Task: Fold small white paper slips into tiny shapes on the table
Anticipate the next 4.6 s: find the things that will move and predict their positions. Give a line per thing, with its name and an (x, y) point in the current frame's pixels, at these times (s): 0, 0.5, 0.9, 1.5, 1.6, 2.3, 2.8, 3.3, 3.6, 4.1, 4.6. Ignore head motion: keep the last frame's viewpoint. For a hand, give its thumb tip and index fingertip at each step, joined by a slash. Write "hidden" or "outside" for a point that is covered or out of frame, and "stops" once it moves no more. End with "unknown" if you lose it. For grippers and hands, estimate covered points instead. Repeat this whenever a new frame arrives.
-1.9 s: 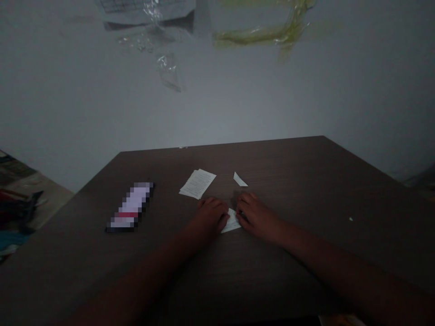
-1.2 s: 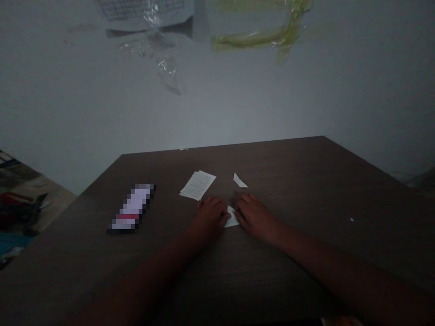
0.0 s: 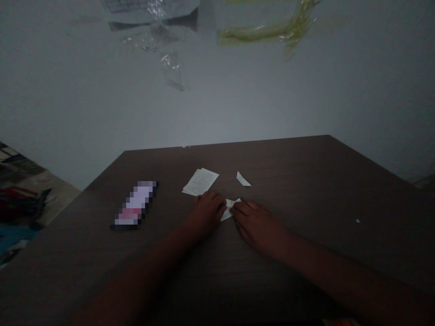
partly folded white paper slip: (229, 208) (232, 205) (236, 211) stops
left hand: (221, 208)/(225, 208) (219, 210)/(229, 210) (222, 216)/(233, 216) (223, 219)/(234, 215) (224, 218)/(234, 214) (229, 219)/(234, 212) (227, 222)/(233, 212) (226, 220)/(234, 212) (225, 220)/(234, 215) (226, 221)/(235, 216) (228, 222)/(236, 217)
right hand: (237, 223)/(226, 215) (243, 214)/(229, 210) (237, 210)/(234, 214) (236, 223)/(232, 212) (234, 226)/(232, 212) (238, 215)/(233, 212) (237, 217)/(229, 210) (237, 219)/(229, 211) (238, 219)/(229, 212) (236, 213)/(228, 208) (239, 207)/(237, 203)

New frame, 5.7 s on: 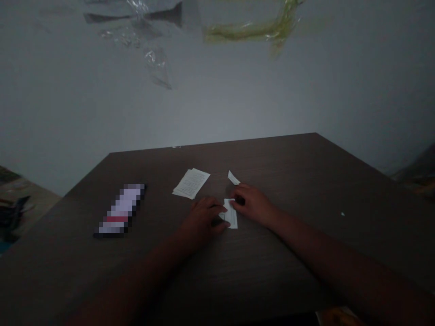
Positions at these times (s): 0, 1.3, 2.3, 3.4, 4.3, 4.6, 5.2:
right hand: (231, 203)/(230, 201) (230, 237)/(229, 214) (229, 224)/(232, 215) (227, 225)/(230, 213) (232, 209)/(236, 208) (232, 199)/(239, 201) (230, 204)/(231, 203)

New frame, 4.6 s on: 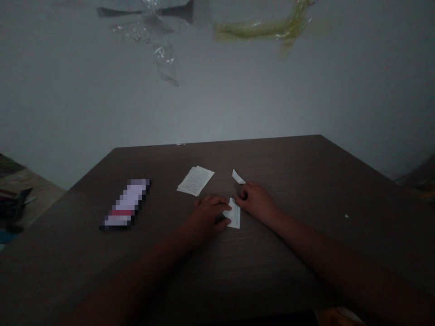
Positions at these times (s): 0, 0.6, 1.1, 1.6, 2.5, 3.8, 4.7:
partly folded white paper slip: (233, 214) (231, 212) (240, 190) (229, 208) (226, 209) (224, 207) (223, 208)
left hand: (223, 221)/(231, 211) (222, 221)/(230, 205) (220, 208)/(223, 189) (220, 208)/(226, 201) (221, 216)/(228, 215) (215, 209)/(219, 206) (213, 213)/(219, 214)
right hand: (235, 198)/(242, 200) (233, 203)/(234, 202) (244, 185)/(248, 187) (228, 223)/(222, 214) (231, 216)/(227, 217) (226, 226)/(216, 219) (223, 233)/(214, 212)

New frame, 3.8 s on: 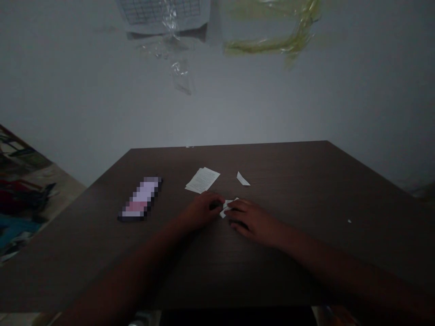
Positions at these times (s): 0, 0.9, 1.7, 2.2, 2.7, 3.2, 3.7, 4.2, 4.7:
right hand: (229, 225)/(220, 218) (226, 232)/(218, 211) (226, 234)/(217, 216) (233, 234)/(223, 213) (236, 226)/(228, 207) (232, 231)/(223, 211) (237, 221)/(231, 201) (235, 213)/(233, 194) (235, 216)/(227, 214)

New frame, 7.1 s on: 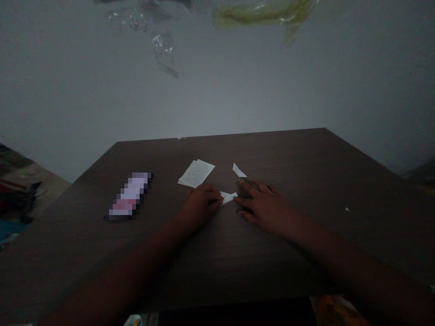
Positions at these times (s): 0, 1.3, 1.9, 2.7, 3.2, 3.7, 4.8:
partly folded white paper slip: (226, 197) (225, 200) (225, 200) (225, 201) (226, 201) (227, 204) (230, 208)
left hand: (216, 202)/(223, 203) (209, 206)/(223, 201) (218, 205)/(225, 198) (218, 206)/(226, 203) (220, 204)/(225, 202) (220, 207)/(226, 206) (225, 213)/(232, 206)
right hand: (237, 214)/(231, 201) (238, 200)/(232, 200) (235, 201)/(233, 201) (235, 200)/(233, 203) (235, 200)/(233, 202) (236, 197)/(234, 198) (233, 205)/(234, 198)

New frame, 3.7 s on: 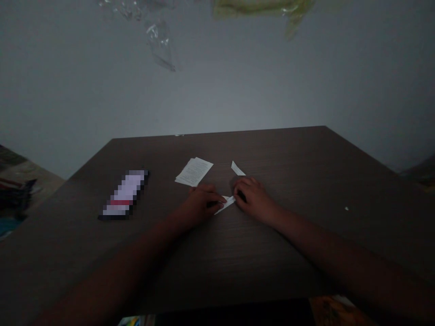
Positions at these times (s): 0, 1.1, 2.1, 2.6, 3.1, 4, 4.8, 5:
left hand: (218, 205)/(224, 205) (223, 211)/(231, 204) (225, 211)/(231, 204) (223, 211)/(230, 202) (224, 211)/(232, 200) (220, 213)/(233, 205) (217, 207)/(223, 196) (216, 206)/(224, 197)
right hand: (235, 195)/(233, 197) (231, 203)/(232, 197) (230, 204)/(233, 198) (237, 193)/(240, 189) (229, 208)/(231, 200) (233, 197)/(229, 191) (233, 206)/(232, 202) (233, 203)/(232, 203)

